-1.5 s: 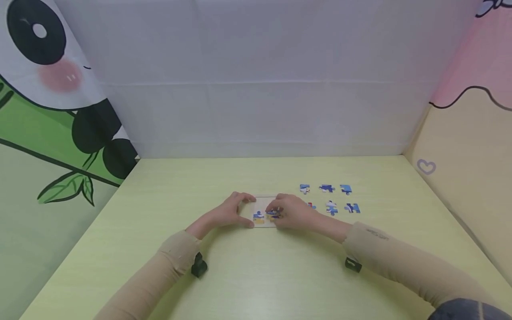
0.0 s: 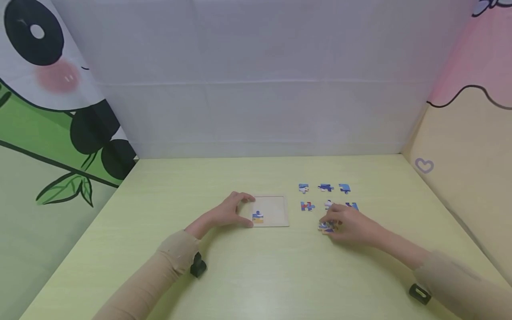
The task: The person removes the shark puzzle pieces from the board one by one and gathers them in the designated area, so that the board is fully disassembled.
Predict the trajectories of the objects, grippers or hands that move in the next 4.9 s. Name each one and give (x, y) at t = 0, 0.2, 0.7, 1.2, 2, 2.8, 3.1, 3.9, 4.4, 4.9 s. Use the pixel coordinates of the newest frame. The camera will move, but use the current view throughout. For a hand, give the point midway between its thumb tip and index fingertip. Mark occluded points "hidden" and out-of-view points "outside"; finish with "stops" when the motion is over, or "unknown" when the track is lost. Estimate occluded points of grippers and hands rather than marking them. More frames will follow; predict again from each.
blue and yellow puzzle edge piece: (326, 228) (330, 231) (335, 233) stops
right hand: (316, 229) (321, 231) (326, 233) (326, 234) (327, 234) (293, 213) (274, 211) (256, 216) stops

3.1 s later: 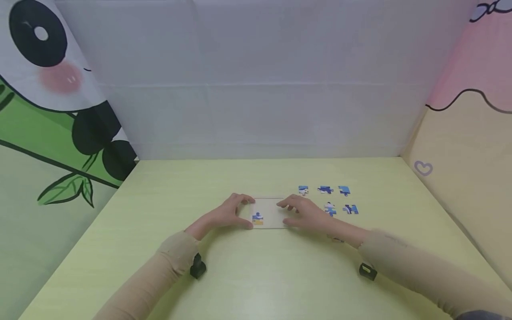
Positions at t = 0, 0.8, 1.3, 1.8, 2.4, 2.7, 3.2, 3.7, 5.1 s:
blue and yellow puzzle corner piece: (258, 219) (258, 219) (258, 219) (259, 220) (260, 220) (261, 220) (273, 228) (291, 232) (308, 233)
right hand: (273, 212) (256, 218) (255, 218) (254, 220) (254, 220) (255, 220) (267, 227) (285, 229) (302, 233)

